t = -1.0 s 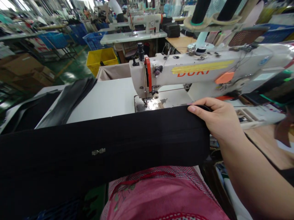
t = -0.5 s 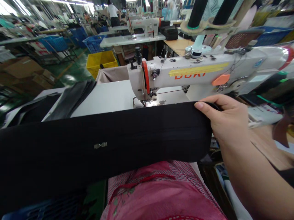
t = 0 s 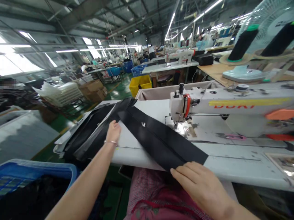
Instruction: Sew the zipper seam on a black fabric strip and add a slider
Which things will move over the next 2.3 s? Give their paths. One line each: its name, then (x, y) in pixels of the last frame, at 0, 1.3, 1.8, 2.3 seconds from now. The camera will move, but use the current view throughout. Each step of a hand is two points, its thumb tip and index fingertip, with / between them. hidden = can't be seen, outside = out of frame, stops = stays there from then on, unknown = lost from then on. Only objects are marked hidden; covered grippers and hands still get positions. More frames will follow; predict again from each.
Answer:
black fabric panel with metal zipper sliders: (152, 133) (135, 113) (82, 132) (92, 120)
left hand: (126, 127)/(123, 121) (115, 116)/(113, 113) (69, 139)/(66, 139) (91, 124)/(89, 121)

